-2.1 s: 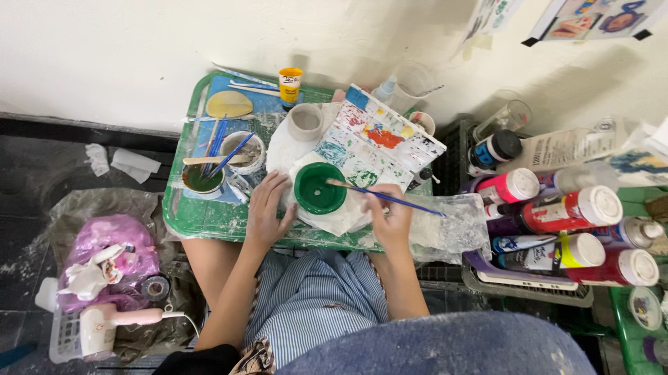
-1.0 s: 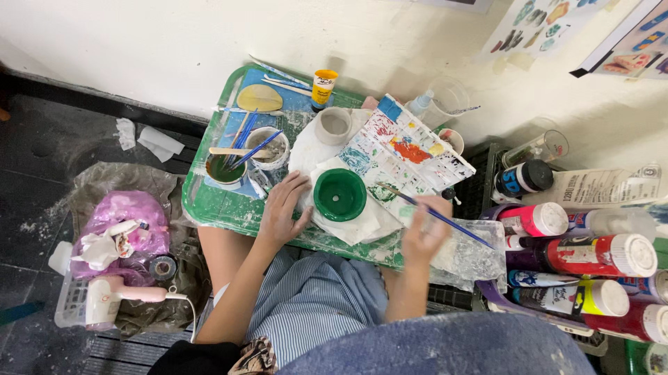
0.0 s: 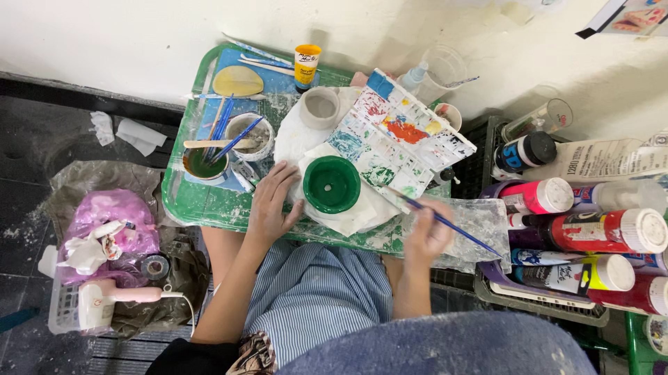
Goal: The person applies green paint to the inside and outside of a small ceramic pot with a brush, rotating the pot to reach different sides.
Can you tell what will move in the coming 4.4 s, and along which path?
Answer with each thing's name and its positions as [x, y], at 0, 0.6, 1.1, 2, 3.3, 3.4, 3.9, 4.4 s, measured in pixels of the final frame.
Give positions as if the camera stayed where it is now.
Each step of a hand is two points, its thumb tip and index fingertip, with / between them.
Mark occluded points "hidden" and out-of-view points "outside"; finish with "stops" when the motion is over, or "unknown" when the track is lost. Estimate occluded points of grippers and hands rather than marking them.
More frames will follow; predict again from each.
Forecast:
blue-handled paintbrush: [443, 220] [380, 189] [379, 189] [382, 177] [383, 181] [370, 181] [372, 172] [371, 175]
right hand: [421, 209]/[420, 205] [361, 186]/[364, 179] [360, 190]/[361, 183] [361, 175]/[361, 169] [364, 179]/[363, 175] [355, 182]/[353, 177] [353, 174]/[350, 167] [352, 177]/[348, 170]

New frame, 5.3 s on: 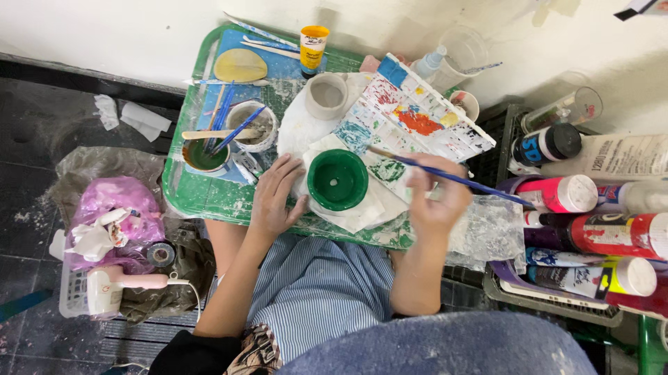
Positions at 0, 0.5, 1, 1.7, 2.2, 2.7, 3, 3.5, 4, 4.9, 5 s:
blue-handled paintbrush: [449, 176] [466, 223] [456, 244] [361, 165] [378, 157] [368, 153] [342, 148] [344, 146] [341, 151] [367, 153] [375, 173]
green painted pot: [337, 180] [337, 180] [327, 166] [319, 168] [320, 167] [318, 162] [314, 154] [313, 154] [313, 154] [311, 146] [311, 138]
paint-stained folding palette: [412, 128] [412, 128] [415, 134] [413, 142] [411, 140] [411, 142] [409, 152] [408, 153] [408, 153] [403, 161] [396, 164]
unpainted grey clay pot: [326, 96] [326, 96] [341, 85] [341, 88] [340, 87] [347, 85] [356, 87] [355, 87] [355, 87] [365, 89] [371, 90]
small pale blue spray bottle: [429, 63] [429, 63] [447, 76] [447, 85] [443, 83] [450, 89] [455, 105] [454, 105] [454, 105] [455, 122] [459, 131]
white paper tissue: [358, 208] [358, 208] [347, 203] [330, 207] [331, 206] [329, 202] [322, 197] [322, 197] [322, 197] [313, 189] [310, 182]
left hand: [305, 196]/[300, 170] [300, 187]/[290, 164] [300, 210]/[288, 189] [304, 207]/[284, 178] [304, 204]/[283, 177] [289, 188]/[274, 160] [298, 192]/[278, 157] [301, 192]/[279, 158] [300, 193]/[278, 158] [283, 178]/[262, 159] [277, 174]/[262, 157]
right hand: [416, 165]/[423, 163] [451, 213]/[454, 211] [440, 233]/[441, 230] [339, 163]/[343, 160] [354, 152]/[354, 149] [343, 147]/[342, 143] [322, 150]/[323, 143] [324, 148]/[323, 142] [320, 154]/[318, 149] [347, 152]/[348, 146] [364, 173]/[365, 167]

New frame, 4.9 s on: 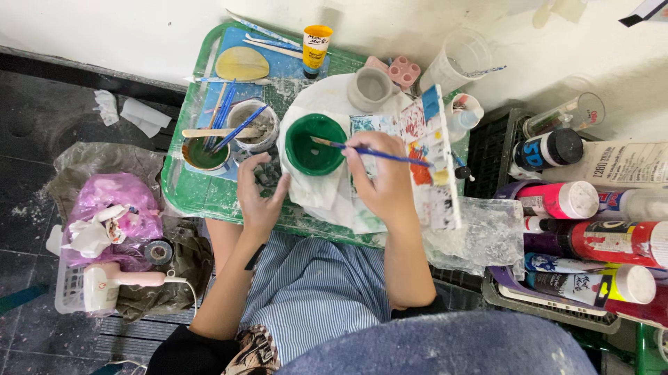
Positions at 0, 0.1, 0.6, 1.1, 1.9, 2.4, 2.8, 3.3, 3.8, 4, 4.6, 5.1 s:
blue-handled paintbrush: [372, 152] [379, 173] [459, 159] [452, 83] [387, 55] [390, 59] [391, 66] [385, 69] [384, 68] [393, 55] [413, 48] [422, 48]
green painted pot: [315, 145] [315, 137] [326, 111] [346, 99] [355, 96] stops
paint-stained folding palette: [407, 161] [400, 164] [371, 183] [368, 182] [364, 183] stops
round white turntable: [347, 148] [346, 147] [348, 148] [357, 145] [363, 145] stops
unpainted grey clay pot: [371, 89] [377, 90] [407, 112] [428, 126] [431, 134] [429, 143] stops
small pale blue spray bottle: [461, 123] [465, 132] [450, 166] [436, 200] [431, 213] [424, 220] stops
white paper tissue: [316, 187] [313, 181] [305, 145] [313, 129] [318, 119] stops
left hand: [286, 176]/[266, 156] [280, 172]/[265, 154] [301, 174]/[289, 152] [279, 165]/[279, 146] [285, 180]/[284, 156] [289, 184]/[287, 156] stops
right hand: [351, 151]/[353, 145] [368, 173]/[370, 166] [439, 151]/[440, 144] [430, 94]/[435, 84] [370, 61]/[375, 60] [374, 65]/[379, 64] [376, 74]/[378, 71] [369, 75]/[371, 76] [368, 75]/[368, 73] [379, 61]/[376, 60] [396, 56]/[394, 55] [404, 51]/[406, 50]

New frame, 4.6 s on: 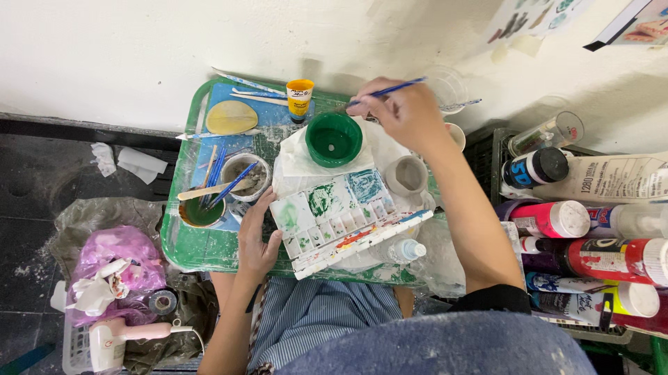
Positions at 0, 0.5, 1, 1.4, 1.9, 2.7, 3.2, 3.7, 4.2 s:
blue-handled paintbrush: [380, 93] [388, 93] [451, 131] [457, 205] [360, 221] [367, 203] [364, 222] [371, 224] [361, 220]
green painted pot: [333, 140] [333, 140] [315, 153] [305, 163] [314, 206] [320, 212] stops
paint-stained folding palette: [348, 220] [348, 220] [363, 220] [376, 215] [399, 177] [396, 165] stops
unpainted grey clay pot: [406, 175] [406, 175] [395, 153] [376, 137] [334, 132] [318, 133] stops
small pale blue spray bottle: [406, 250] [406, 250] [436, 221] [444, 189] [432, 133] [414, 112] stops
white paper tissue: [301, 162] [301, 162] [294, 186] [296, 201] [328, 246] [337, 245] stops
left hand: [282, 227]/[271, 195] [278, 225]/[272, 197] [272, 224]/[266, 205] [283, 225]/[276, 206] [287, 233]/[273, 219] [285, 230]/[277, 203] stops
right hand: [365, 100]/[364, 99] [372, 97]/[374, 94] [425, 139]/[433, 133] [448, 203]/[449, 194] [352, 221]/[355, 217] [358, 204]/[355, 200] [354, 223]/[350, 218] [360, 216]/[362, 215] [350, 216]/[354, 213]

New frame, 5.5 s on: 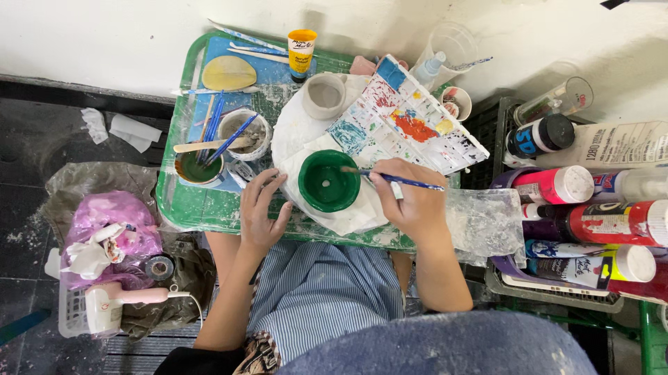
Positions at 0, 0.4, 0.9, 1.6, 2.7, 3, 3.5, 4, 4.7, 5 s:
blue-handled paintbrush: [392, 178] [400, 176] [423, 172] [390, 180] [378, 191] [393, 175] [412, 175] [433, 177] [409, 175] [408, 175]
green painted pot: [329, 181] [329, 181] [333, 185] [340, 188] [348, 191] [350, 190] [362, 190] stops
paint-stained folding palette: [407, 130] [407, 130] [406, 128] [405, 125] [402, 119] [401, 117] [397, 108] stops
unpainted grey clay pot: [324, 96] [324, 96] [319, 98] [315, 104] [310, 109] [308, 109] [305, 117] stops
small pale blue spray bottle: [428, 69] [428, 69] [422, 65] [415, 60] [403, 53] [400, 52] [388, 43] [379, 43] stops
white paper tissue: [350, 213] [350, 213] [356, 214] [363, 218] [369, 223] [378, 214] [390, 213] stops
left hand: [291, 202]/[282, 179] [291, 203]/[281, 180] [293, 206]/[282, 182] [281, 208]/[276, 180] [295, 224]/[294, 192] [298, 225]/[296, 192] [299, 229]/[296, 196] stops
right hand: [374, 172]/[377, 171] [381, 170]/[383, 166] [399, 164]/[399, 163] [375, 178]/[379, 176] [360, 193]/[371, 189] [375, 180]/[380, 178] [393, 175]/[396, 172] [412, 173]/[411, 174] [387, 180]/[392, 176] [390, 177]/[393, 175]

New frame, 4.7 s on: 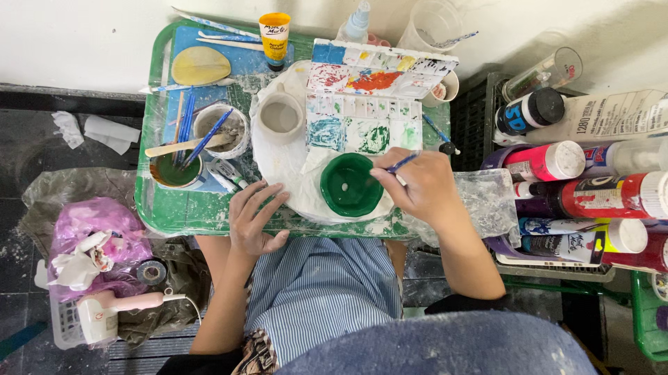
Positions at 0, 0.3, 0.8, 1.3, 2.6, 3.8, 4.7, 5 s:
blue-handled paintbrush: [396, 167] [395, 166] [393, 176] [411, 160] [346, 150] [344, 162] [450, 213] [452, 216]
green painted pot: [351, 185] [351, 185] [337, 186] [336, 185] [309, 176] stops
paint-stained folding palette: [373, 96] [373, 96] [384, 102] [386, 104] [393, 123] stops
unpainted grey clay pot: [280, 116] [280, 116] [285, 104] [285, 102] [306, 84] stops
small pale blue spray bottle: [355, 24] [355, 24] [376, 30] [378, 30] [415, 59] [411, 49] stops
white paper tissue: [382, 207] [382, 207] [366, 214] [367, 209] [327, 212] [336, 207] stops
left hand: [292, 228]/[284, 194] [292, 227]/[285, 195] [287, 207]/[271, 177] [284, 203]/[269, 174] [294, 210]/[263, 169] [295, 211]/[266, 172] stops
right hand: [373, 173]/[378, 169] [377, 170]/[379, 167] [366, 183]/[374, 180] [381, 154]/[379, 165] [330, 153]/[321, 156] [325, 164]/[324, 162] [452, 213]/[453, 209] [445, 213]/[449, 206]

